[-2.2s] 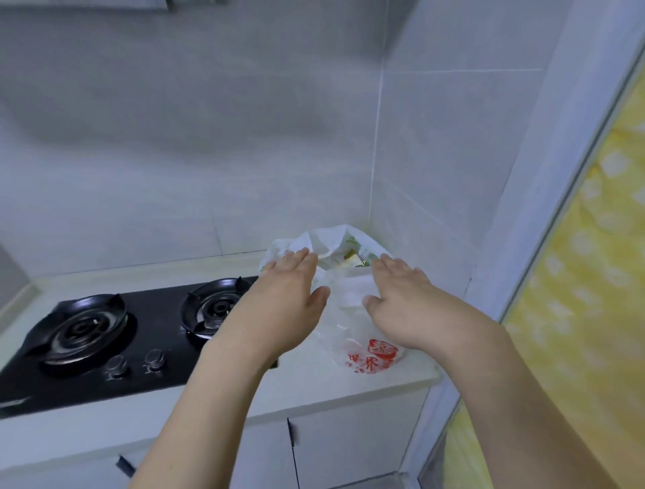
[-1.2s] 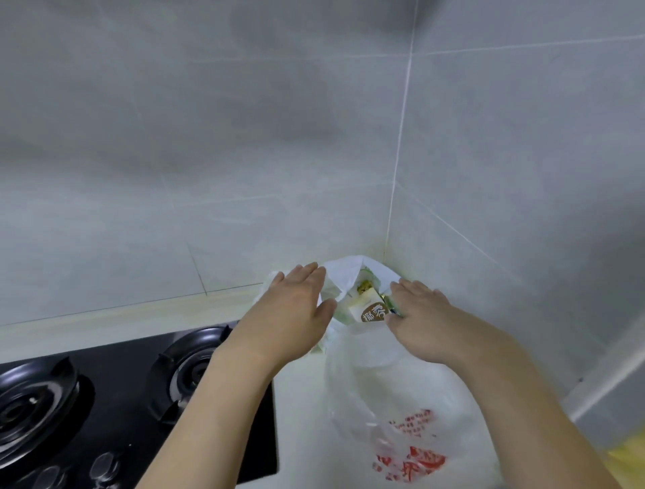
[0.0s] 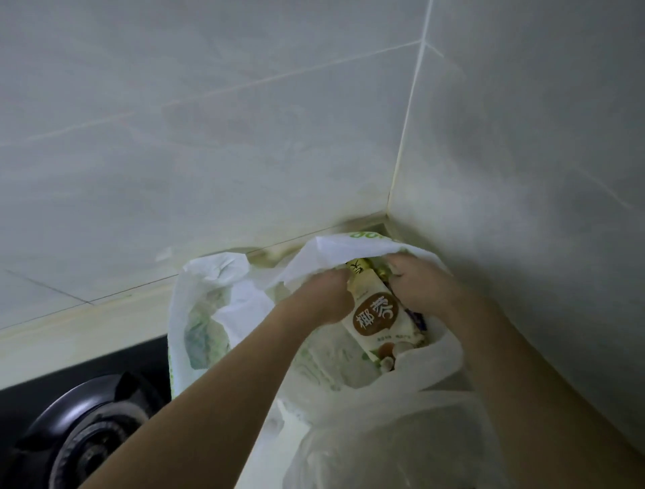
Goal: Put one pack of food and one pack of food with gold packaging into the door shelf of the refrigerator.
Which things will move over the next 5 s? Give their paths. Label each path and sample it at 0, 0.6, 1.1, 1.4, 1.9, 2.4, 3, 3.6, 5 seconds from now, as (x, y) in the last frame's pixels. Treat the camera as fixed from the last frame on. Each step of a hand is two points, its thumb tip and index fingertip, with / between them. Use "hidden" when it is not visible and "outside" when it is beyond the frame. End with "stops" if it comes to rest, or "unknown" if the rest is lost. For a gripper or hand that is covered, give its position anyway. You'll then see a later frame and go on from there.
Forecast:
cream and brown coconut food pouch: (378, 315) (333, 310) (324, 274) (314, 267) (296, 305) (187, 465) hidden hidden hidden
gold foil food pack: (360, 266) (362, 273) (355, 270) (357, 280) (360, 302) (349, 330) (145, 457) hidden hidden
left hand: (344, 291)/(349, 273) (314, 294)/(314, 303) (303, 261)/(305, 272) (293, 267)/(298, 274) (259, 289)/(267, 301) (77, 388)/(115, 403) unknown
right hand: (395, 272)/(375, 253) (361, 274)/(361, 272) (368, 277)/(364, 263) unknown

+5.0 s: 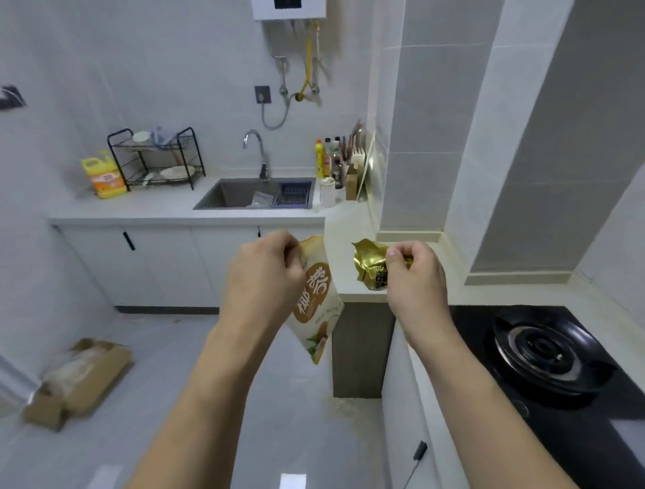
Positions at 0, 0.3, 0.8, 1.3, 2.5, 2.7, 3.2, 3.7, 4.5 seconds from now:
cream and brown coconut food pouch: (313, 296) (186, 314) outside outside outside outside outside outside outside
gold foil food pack: (372, 264) (243, 267) outside outside outside outside outside outside outside
left hand: (300, 244)/(303, 252) (138, 264)/(147, 271) outside unknown
right hand: (396, 245)/(389, 247) (263, 241)/(259, 245) outside outside outside outside outside outside outside

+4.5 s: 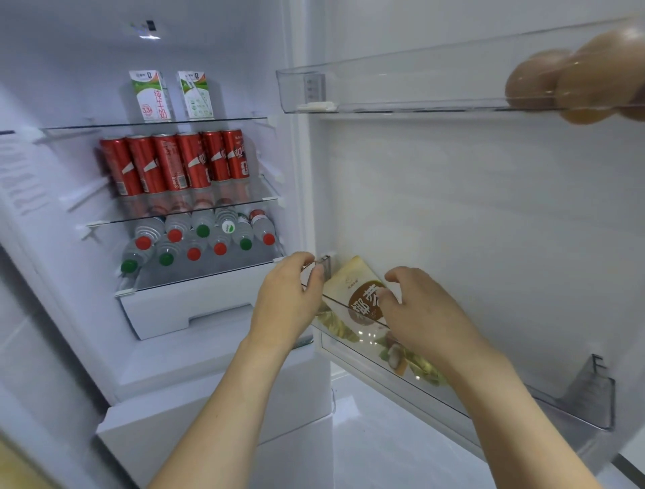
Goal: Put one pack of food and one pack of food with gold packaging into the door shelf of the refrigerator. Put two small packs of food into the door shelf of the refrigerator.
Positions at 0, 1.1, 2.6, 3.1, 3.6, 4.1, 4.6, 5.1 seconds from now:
left hand: (319, 262)/(315, 254) (48, 341)/(36, 320) unknown
right hand: (385, 280)/(384, 267) (138, 325)/(145, 285) unknown

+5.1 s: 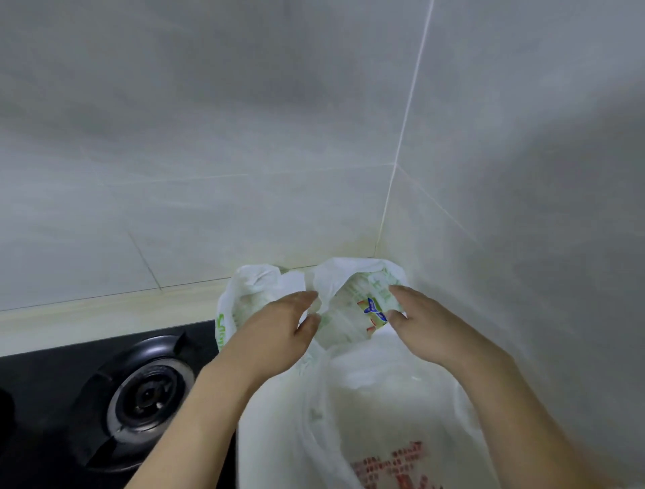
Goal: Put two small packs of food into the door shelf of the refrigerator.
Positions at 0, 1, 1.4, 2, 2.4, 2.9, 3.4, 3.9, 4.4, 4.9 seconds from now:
small blue food packet: (374, 316) (374, 316) (374, 316) (374, 316) (374, 315) (357, 319) (355, 321) (349, 306) (321, 283) (181, 323)
small blue food packet: hidden (360, 312) (349, 311) (383, 305) (382, 303) (369, 325) (370, 325) (371, 315) (356, 289) (258, 303)
left hand: (319, 307)/(319, 281) (345, 292)/(344, 284) (342, 295)/(343, 287) (349, 318)/(352, 314) (359, 341)/(377, 327) (347, 336)/(351, 322) (346, 337)/(349, 325) (344, 323)/(342, 321) (319, 303)/(309, 301) (194, 331)/(183, 335)
right hand: (394, 307)/(397, 299) (366, 315)/(368, 301) (358, 309)/(358, 307) (384, 302)/(386, 297) (384, 302)/(377, 306) (371, 327)/(363, 321) (369, 330)/(372, 321) (364, 314)/(369, 317) (353, 285)/(365, 293) (245, 297)/(259, 299)

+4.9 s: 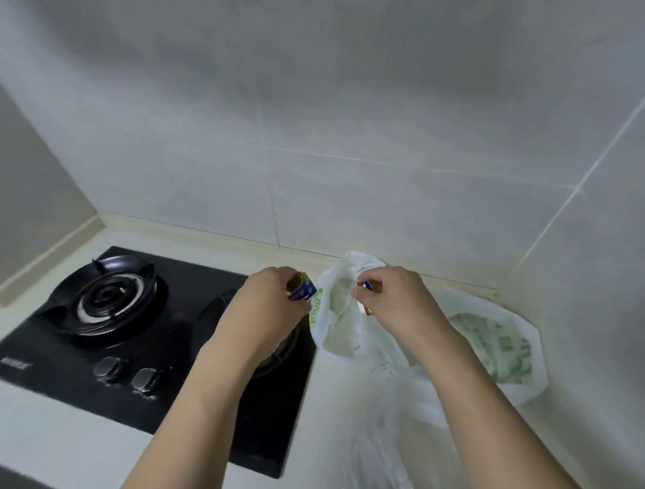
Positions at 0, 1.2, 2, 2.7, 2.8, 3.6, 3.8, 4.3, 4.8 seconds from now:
small blue food packet: (300, 288) outside hidden hidden hidden hidden hidden hidden hidden
small blue food packet: (366, 295) outside hidden hidden hidden hidden hidden hidden hidden
left hand: (305, 299)/(295, 298) outside unknown
right hand: (356, 285)/(367, 292) outside unknown

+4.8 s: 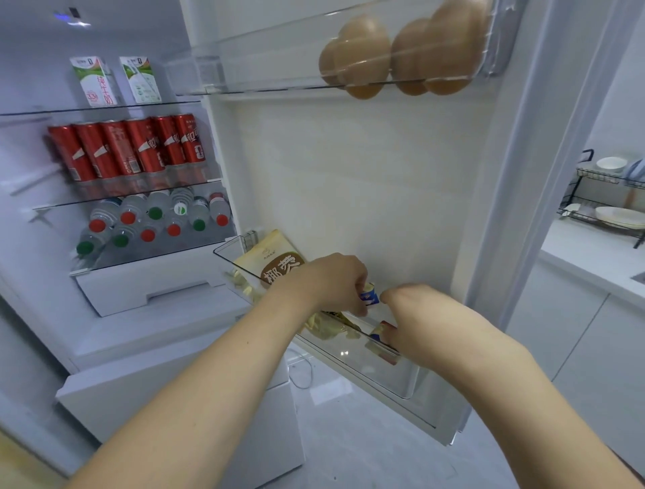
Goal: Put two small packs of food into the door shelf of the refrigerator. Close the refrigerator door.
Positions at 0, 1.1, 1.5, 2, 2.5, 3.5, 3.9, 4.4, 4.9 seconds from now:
small blue food packet: (369, 295) (363, 319) (363, 319) (363, 319) (363, 319) hidden hidden hidden hidden
white refrigerator door: (368, 192) (368, 192) (368, 192) (380, 169) (374, 181) (212, 196) (151, 192) (116, 182) (108, 172)
left hand: (365, 308)/(354, 295) (353, 287)/(345, 269) (420, 279)/(393, 253) (485, 255)/(467, 272) (461, 263)/(448, 282) (170, 360)/outside outside outside outside
right hand: (384, 322)/(388, 312) (387, 304)/(386, 296) (493, 255)/(475, 219) (559, 196)/(564, 155) (542, 211)/(536, 189) (221, 295)/(200, 184) (66, 312)/(38, 164) outside (53, 250)/(9, 156)

